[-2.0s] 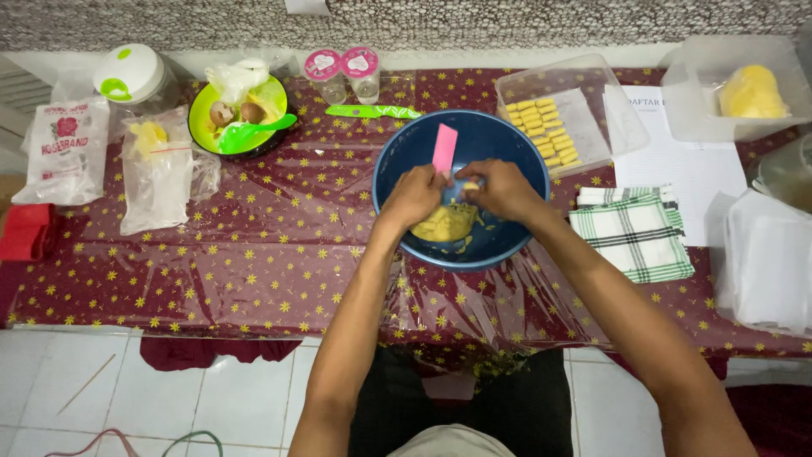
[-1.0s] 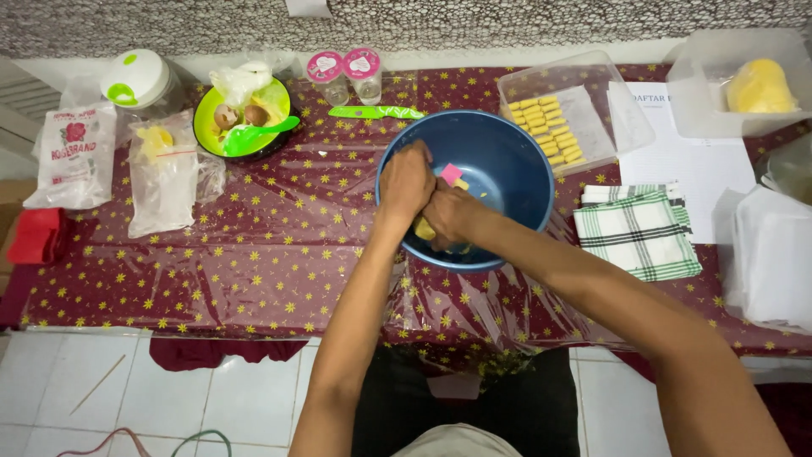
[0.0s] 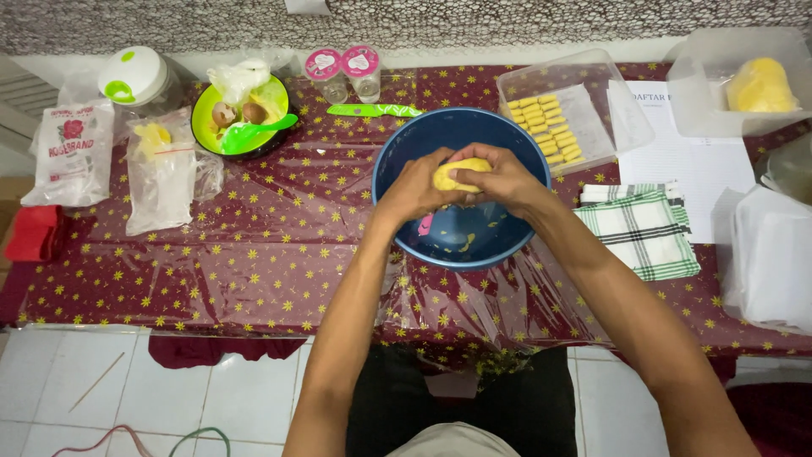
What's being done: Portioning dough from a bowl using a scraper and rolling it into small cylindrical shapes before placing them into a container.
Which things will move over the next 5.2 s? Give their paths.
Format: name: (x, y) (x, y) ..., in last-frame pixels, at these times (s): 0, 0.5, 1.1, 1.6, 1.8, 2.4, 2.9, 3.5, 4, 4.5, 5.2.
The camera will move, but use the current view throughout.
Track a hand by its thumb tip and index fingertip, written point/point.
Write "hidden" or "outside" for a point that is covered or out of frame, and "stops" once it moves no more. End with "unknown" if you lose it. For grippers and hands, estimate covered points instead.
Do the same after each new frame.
yellow dough lump: (461, 175) (460, 177) (460, 173) (449, 190) (442, 196) (444, 191) (447, 188) (434, 201) (450, 229) (465, 239) (465, 239)
yellow dough chunk: hidden hidden hidden hidden hidden hidden hidden (491, 179) (459, 172) (482, 159) (500, 171)
left hand: (468, 198)/(461, 163) (469, 191)/(465, 180) (460, 177)/(459, 169) (464, 190)/(451, 182) (459, 194)/(448, 184) (459, 197)/(451, 186) (455, 195)/(447, 185) (440, 178)/(443, 182) (474, 224)/(468, 211) (452, 193)/(441, 187) (444, 207)/(439, 192)
right hand: (450, 174)/(452, 162) (464, 174)/(464, 161) (467, 182)/(463, 149) (457, 205)/(456, 183) (460, 208)/(463, 198) (467, 202)/(460, 198) (468, 186)/(464, 190) (481, 176)/(472, 172) (478, 181)/(457, 152) (503, 156)/(481, 144) (510, 141)/(489, 150)

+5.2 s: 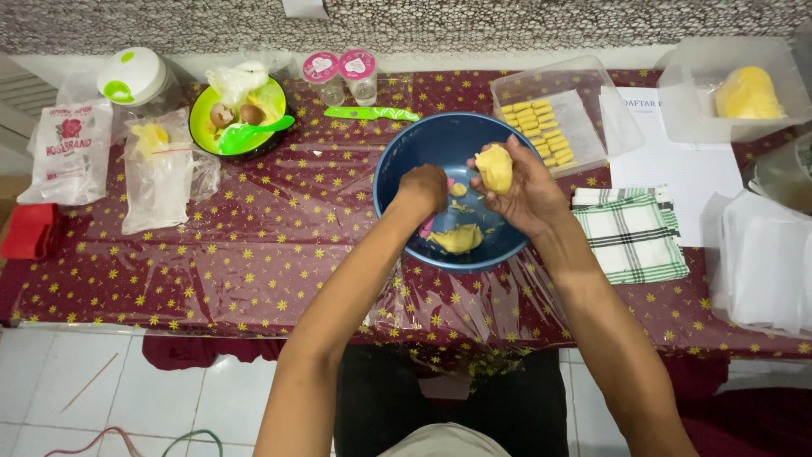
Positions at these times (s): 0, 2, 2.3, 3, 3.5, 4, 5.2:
pink plastic scraper: (428, 226) (441, 180) (443, 178) (442, 170) (437, 149) (452, 145) (469, 135)
small yellow dough piece: (457, 189) (457, 189) (457, 189) (457, 189) (458, 171) (464, 148) (467, 149)
left hand: (441, 206)/(436, 191) (438, 200)/(436, 198) (437, 198)/(438, 198) (439, 193)/(438, 185) (445, 171)/(445, 169) (446, 144)/(458, 162) (460, 151)/(474, 149)

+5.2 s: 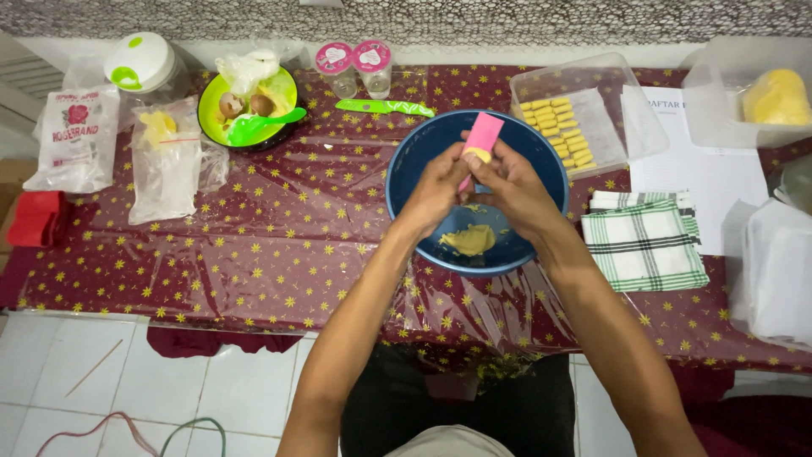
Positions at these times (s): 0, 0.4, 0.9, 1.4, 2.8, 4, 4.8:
pink plastic scraper: (480, 142) (479, 143) (476, 148) (481, 150) (487, 151) (489, 157) (488, 161)
small yellow dough piece: (477, 155) (474, 158) (474, 165) (478, 164) (480, 165) stops
left hand: (468, 156)/(483, 153) (452, 143)/(486, 152) (454, 144)/(474, 188) (462, 146)/(475, 182) (480, 172)/(490, 178) (475, 182)/(483, 191) (475, 184)/(480, 194)
right hand: (467, 158)/(465, 138) (461, 163)/(459, 154) (454, 174)/(453, 165) (458, 176)/(459, 173) (471, 168)/(464, 170) (472, 163)/(475, 172) (474, 162)/(479, 171)

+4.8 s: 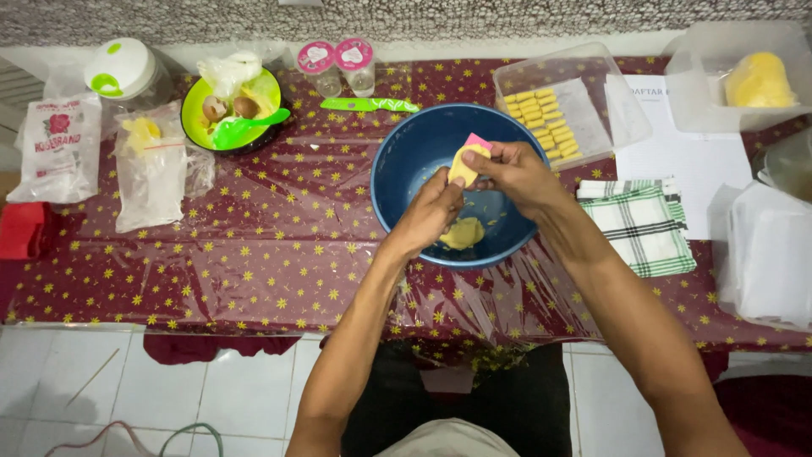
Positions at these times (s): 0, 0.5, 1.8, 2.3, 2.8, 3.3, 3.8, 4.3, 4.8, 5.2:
pink plastic scraper: (472, 155) (469, 158) (466, 182) (462, 173) (465, 168) (473, 163) (476, 165) stops
left hand: (460, 179)/(465, 188) (455, 171)/(463, 191) (445, 167)/(471, 208) (430, 154)/(470, 203) (431, 156)/(469, 192) (436, 153)/(477, 166) (444, 165)/(481, 176) (449, 170)/(479, 202) (450, 167)/(484, 190) (453, 171)/(483, 208)
right hand: (458, 156)/(463, 165) (456, 157)/(461, 165) (469, 145)/(467, 158) (459, 163)/(458, 163) (449, 189)/(450, 175) (448, 188)/(446, 176) (448, 183)/(448, 192) (449, 180)/(454, 196) (452, 188)/(459, 177) (457, 181)/(462, 180)

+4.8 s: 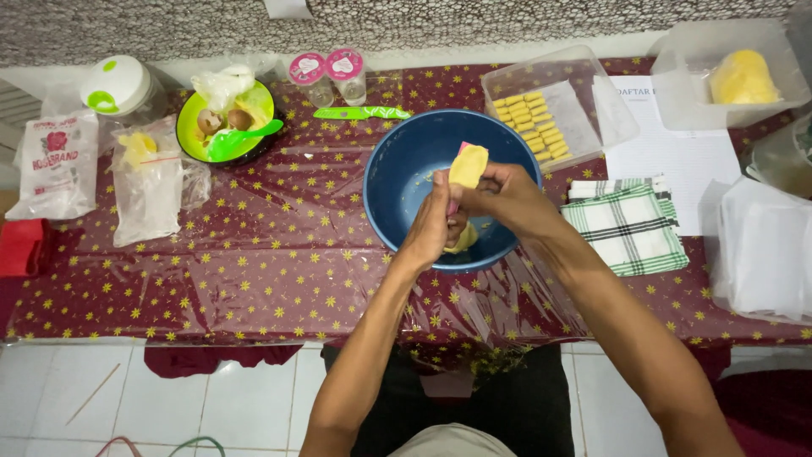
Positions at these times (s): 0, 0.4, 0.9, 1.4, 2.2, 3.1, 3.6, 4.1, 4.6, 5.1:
pink plastic scraper: (464, 173) (467, 173) (468, 175) (468, 176) (466, 179) (459, 185) (455, 182) (447, 202) (449, 209) (451, 213)
small yellow dough piece: (468, 168) (470, 168) (471, 172) (469, 172) (467, 175) (461, 183) (458, 176) (448, 198) (453, 214) (456, 219)
left hand: (439, 172)/(475, 194) (443, 176)/(474, 211) (441, 174)/(470, 216) (458, 175)/(469, 209) (456, 187)/(464, 207) (452, 191)/(456, 213) (443, 184)/(450, 214) (425, 186)/(430, 231) (437, 217)/(426, 235) (421, 225)/(429, 235)
right hand: (442, 193)/(449, 181) (447, 186)/(453, 185) (450, 178)/(456, 179) (451, 174)/(458, 172) (455, 169)/(456, 166) (468, 161)/(468, 150) (456, 185)/(454, 180) (468, 178)/(456, 171) (460, 208)/(453, 194) (462, 208)/(459, 202)

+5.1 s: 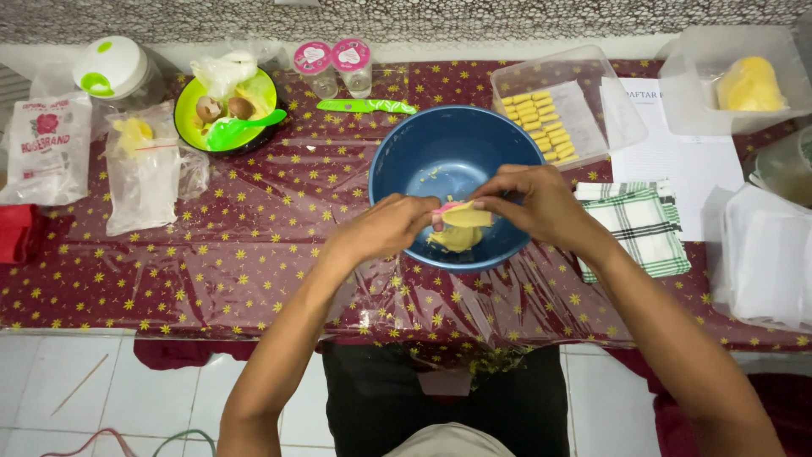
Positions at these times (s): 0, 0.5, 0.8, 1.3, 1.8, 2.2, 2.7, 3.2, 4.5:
pink plastic scraper: (462, 209) (468, 214) (464, 216) (471, 220) (457, 180) (454, 167) (470, 173) (477, 179) (477, 181)
small yellow dough piece: (467, 216) (473, 220) (469, 223) (475, 226) (459, 180) (454, 166) (470, 173) (479, 179) (478, 182)
left hand: (431, 222)/(437, 231) (439, 227)/(440, 240) (440, 227)/(439, 242) (442, 227)/(437, 238) (438, 207)/(439, 224) (455, 200)/(471, 207) (464, 212)/(478, 218) (469, 223)/(481, 225) (467, 219)/(482, 227)
right hand: (474, 206)/(471, 199) (476, 185)/(472, 182) (469, 215)/(465, 208) (471, 203)/(468, 199) (466, 202)/(465, 201) (478, 179)/(476, 161) (454, 193)/(446, 191) (450, 194)/(445, 192) (468, 197)/(449, 193)

